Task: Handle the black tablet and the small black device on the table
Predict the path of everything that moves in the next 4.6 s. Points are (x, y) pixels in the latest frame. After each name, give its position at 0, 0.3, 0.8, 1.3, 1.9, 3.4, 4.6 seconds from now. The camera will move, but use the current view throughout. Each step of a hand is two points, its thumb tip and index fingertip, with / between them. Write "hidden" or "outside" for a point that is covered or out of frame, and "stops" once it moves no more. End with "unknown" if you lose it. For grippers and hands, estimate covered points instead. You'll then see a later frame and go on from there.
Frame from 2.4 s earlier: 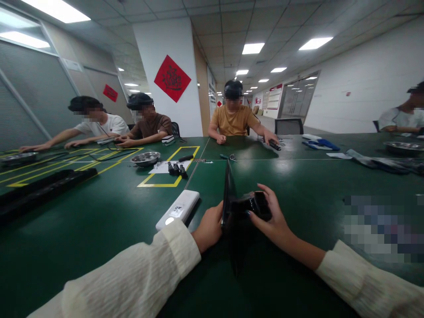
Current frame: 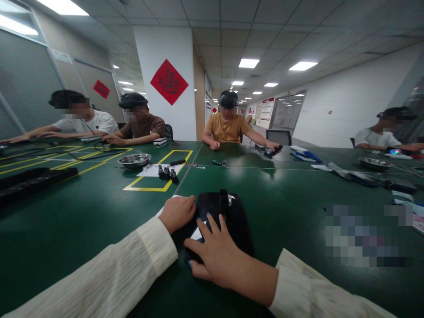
black tablet-like glossy panel: (222, 228) (239, 218) (274, 195) (295, 190) (311, 191) stops
small black stand device: (225, 201) (240, 194) (273, 182) (295, 177) (312, 178) (312, 177) (222, 191)
left hand: (195, 204)/(191, 207) (195, 204)/(191, 207) (194, 205)/(191, 208) (194, 205)/(191, 208) (194, 205)/(191, 208) (196, 207)/(192, 211) (184, 193)/(184, 191)
right hand: (189, 266)/(186, 244) (204, 240)/(209, 226) (250, 197)/(250, 188) (271, 186)/(273, 180) (289, 189)/(290, 184) (305, 181)/(309, 176) (238, 210)/(225, 202)

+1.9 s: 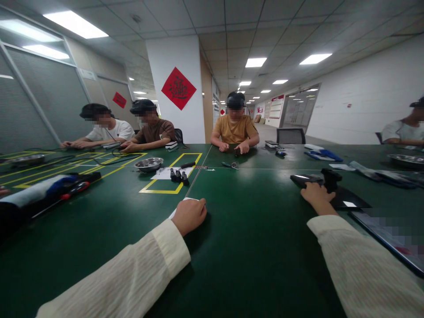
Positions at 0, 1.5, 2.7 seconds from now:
small black stand device: (331, 178) (330, 178) (232, 193)
left hand: (205, 207)/(201, 210) (207, 209)/(203, 212) (195, 195)/(194, 193)
right hand: (304, 190)/(305, 185) (323, 181)/(327, 177) (249, 212)/(235, 204)

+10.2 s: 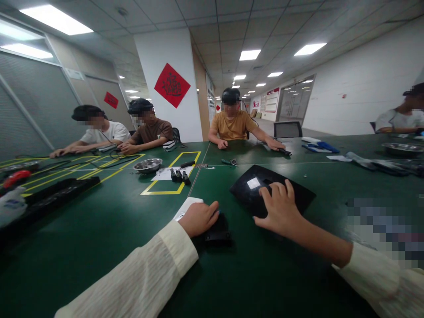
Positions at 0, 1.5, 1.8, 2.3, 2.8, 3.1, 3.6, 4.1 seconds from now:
black tablet-like glossy panel: (273, 195) (265, 238) stops
small black stand device: (217, 231) (217, 231) (217, 231) (217, 231) (217, 231) (217, 231) (215, 230) (253, 208)
left hand: (220, 213)/(214, 212) (218, 213)/(213, 212) (218, 213)/(213, 212) (219, 213)/(213, 212) (219, 213)/(214, 212) (214, 201)/(211, 203) (209, 199)/(203, 207) (211, 205)/(204, 212)
right hand: (256, 216)/(262, 193) (306, 180)/(307, 180) (301, 178)/(301, 178) (316, 178)/(313, 178) (273, 200)/(265, 195) (261, 202)/(254, 193) (215, 265)/(206, 248) (256, 194)/(247, 182)

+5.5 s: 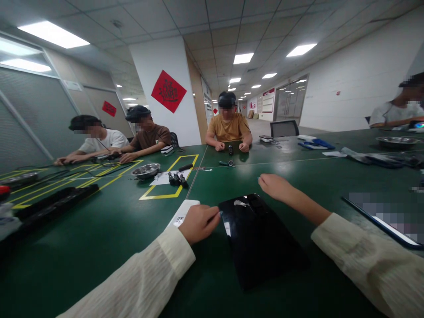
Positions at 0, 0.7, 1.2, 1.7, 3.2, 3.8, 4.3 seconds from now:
black tablet-like glossy panel: (260, 237) (260, 237) (259, 240) (251, 208) (243, 226) stops
small black stand device: (253, 207) (253, 207) (251, 202) (262, 197) (256, 211) hidden hidden
left hand: (218, 213)/(213, 222) (225, 220)/(220, 233) (218, 213)/(215, 225) unknown
right hand: (258, 180)/(262, 186) (228, 228)/(230, 225) (251, 204)/(256, 203) (266, 188)/(261, 183) (253, 211)/(250, 207) stops

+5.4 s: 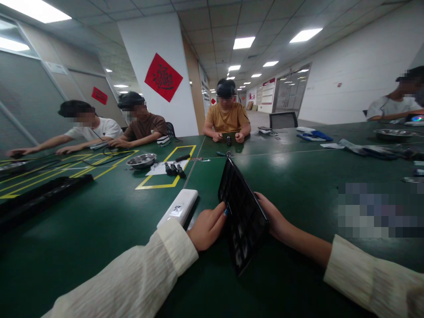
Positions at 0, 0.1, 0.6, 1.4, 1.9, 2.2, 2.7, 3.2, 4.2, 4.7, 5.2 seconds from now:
left hand: (227, 214)/(229, 215) (228, 213)/(230, 216) (224, 206)/(225, 215) (226, 205)/(222, 217) (223, 204)/(218, 216) (223, 204)/(220, 213) (226, 206)/(224, 206) (225, 210)/(225, 212) (225, 209)/(226, 214) stops

